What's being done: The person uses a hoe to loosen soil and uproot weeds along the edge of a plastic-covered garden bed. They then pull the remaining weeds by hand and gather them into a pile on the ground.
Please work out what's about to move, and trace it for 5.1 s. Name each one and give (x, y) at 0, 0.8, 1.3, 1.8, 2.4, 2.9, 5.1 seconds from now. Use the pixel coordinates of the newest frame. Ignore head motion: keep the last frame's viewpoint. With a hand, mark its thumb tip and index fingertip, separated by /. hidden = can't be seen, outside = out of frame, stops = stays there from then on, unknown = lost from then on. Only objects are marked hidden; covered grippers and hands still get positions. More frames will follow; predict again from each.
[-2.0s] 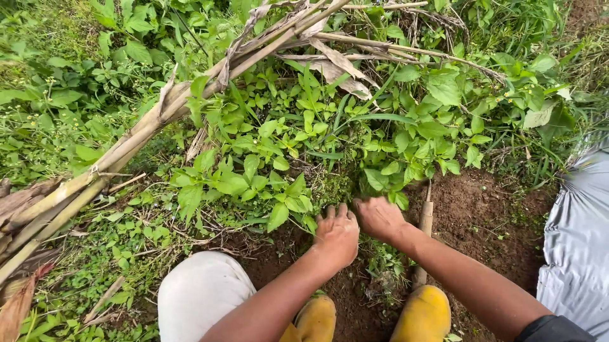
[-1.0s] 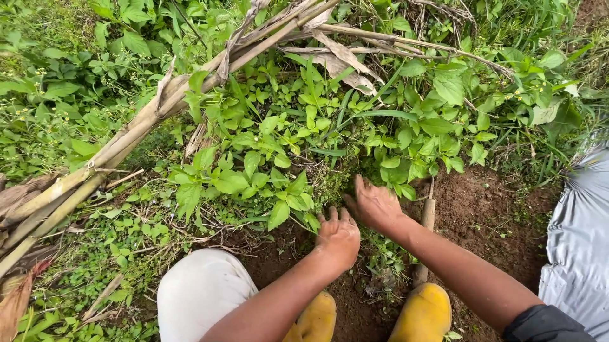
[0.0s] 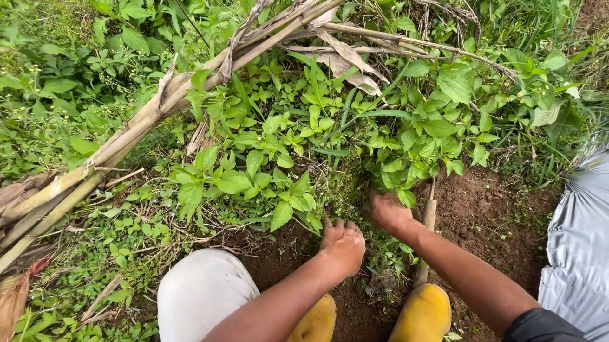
dark brown wooden stick: hidden hidden hidden hidden hidden (438, 233) (450, 223)
left hand: (349, 247)/(355, 232) (352, 245)/(354, 231) (349, 254)/(363, 228) (351, 257)/(363, 231) (342, 275)/(356, 247) (347, 277)/(352, 251) (347, 254)/(357, 227)
right hand: (374, 211)/(380, 205) (372, 198)/(383, 205) (374, 206)/(373, 203) (377, 231)/(386, 242) (394, 192)/(407, 197) (375, 218)/(368, 208) (401, 188)/(365, 183)

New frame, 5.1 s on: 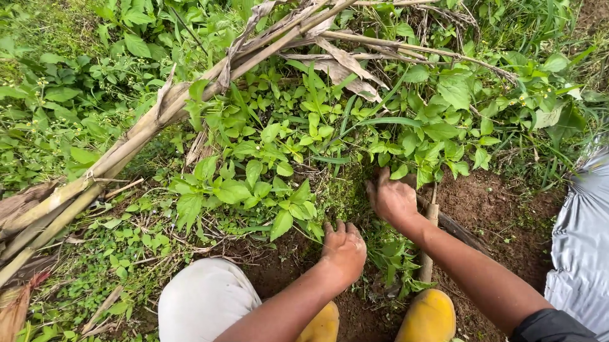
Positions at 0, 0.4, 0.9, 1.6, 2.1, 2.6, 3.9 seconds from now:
left hand: (348, 258)/(358, 231) (351, 251)/(351, 229) (351, 252)/(352, 232) (349, 246)/(354, 223) (365, 227)/(358, 202) (354, 219)/(347, 199) (350, 220)/(351, 197)
right hand: (401, 190)/(366, 185) (376, 202)/(379, 187) (390, 197)/(378, 183) (360, 196)/(369, 184) (350, 161)/(367, 159) (344, 192)/(360, 193) (368, 169)/(373, 172)

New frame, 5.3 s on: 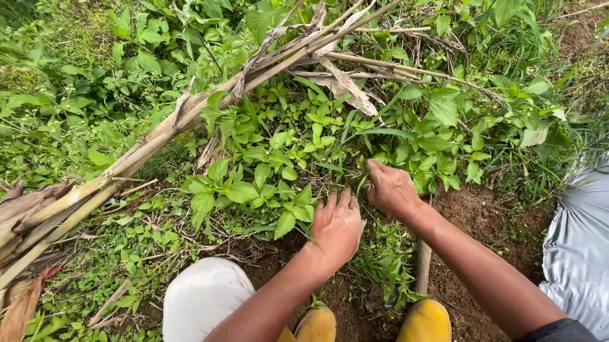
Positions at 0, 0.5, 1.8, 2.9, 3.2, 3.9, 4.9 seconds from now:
left hand: (361, 222)/(352, 201) (359, 210)/(349, 192) (343, 196)/(345, 179) (299, 239)/(290, 239) (311, 233)/(327, 227) (298, 231)/(301, 227) (314, 234)/(297, 223)
right hand: (376, 181)/(368, 164) (356, 159)/(358, 144) (362, 167)/(370, 164) (336, 230)/(328, 228) (334, 253)/(345, 265) (321, 221)/(330, 233) (325, 222)/(336, 182)

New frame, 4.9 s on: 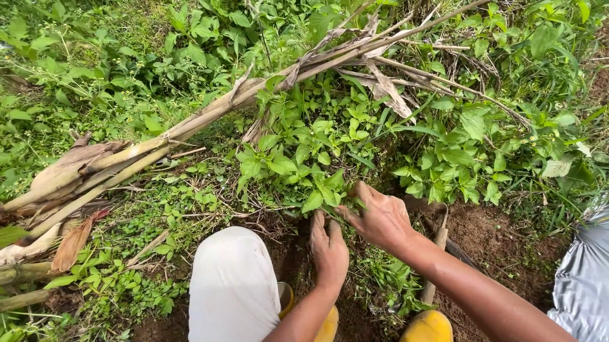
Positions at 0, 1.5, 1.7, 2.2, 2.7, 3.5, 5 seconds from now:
left hand: (333, 221)/(317, 211) (327, 225)/(323, 208) (326, 225)/(323, 206) (330, 222)/(327, 208) (331, 221)/(332, 210) (335, 222)/(333, 209) (365, 215)/(368, 203)
right hand: (344, 211)/(359, 177) (337, 209)/(340, 218) (344, 216)/(336, 214) (334, 209)/(352, 190) (372, 201)/(382, 210) (351, 218)/(357, 204) (367, 158)/(375, 158)

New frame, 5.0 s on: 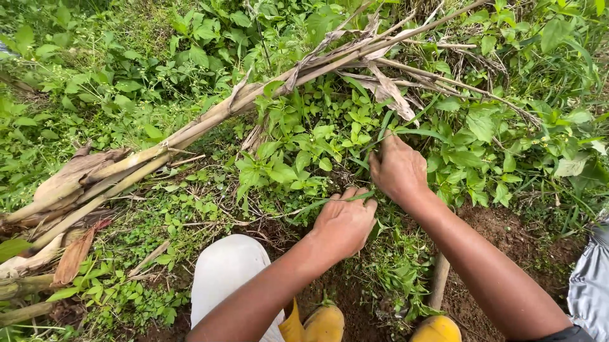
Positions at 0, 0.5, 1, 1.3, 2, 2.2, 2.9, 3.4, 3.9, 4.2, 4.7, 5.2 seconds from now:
left hand: (370, 221)/(372, 208) (360, 243)/(369, 225) (360, 251)/(369, 236) (362, 281)/(371, 257) (358, 291)/(357, 261) (359, 290)/(358, 260) (357, 299)/(358, 268) (354, 303)/(358, 270) (362, 299)/(364, 269) (363, 288)/(364, 259) (363, 285)/(367, 260) (364, 284)/(369, 258)
right hand: (371, 162)/(379, 162) (396, 193)/(401, 191) (386, 211)/(384, 206) (364, 223)/(374, 201) (355, 234)/(352, 210) (356, 218)/(357, 208) (344, 232)/(346, 222) (344, 240)/(358, 245) (366, 228)/(373, 240) (370, 215)/(387, 204) (388, 249)/(389, 244) (379, 242)/(382, 232)

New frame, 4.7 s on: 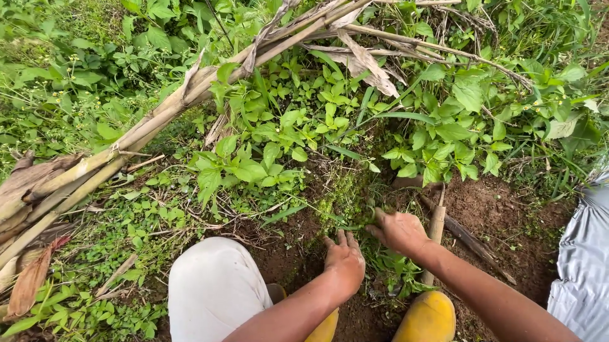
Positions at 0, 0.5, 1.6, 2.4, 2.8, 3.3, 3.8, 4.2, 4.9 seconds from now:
pile of pulled green weeds: (398, 269) (398, 269) (398, 269) (406, 275) (406, 281) (400, 288) (395, 284) (389, 282) (396, 284)
left hand: (353, 271)/(356, 244) (354, 269)/(358, 242) (357, 244)/(363, 216) (379, 258)/(364, 243) (370, 261)/(354, 252) (369, 257)/(367, 249) (367, 264)/(364, 254) (348, 273)/(330, 282) (369, 269)/(359, 259)
right hand: (377, 230)/(379, 225) (369, 223)/(371, 213) (405, 221)/(411, 211) (386, 278)/(374, 259) (377, 239)/(410, 208) (373, 295)/(371, 264) (375, 280)/(397, 243) (370, 298)/(353, 263) (382, 261)/(374, 240)

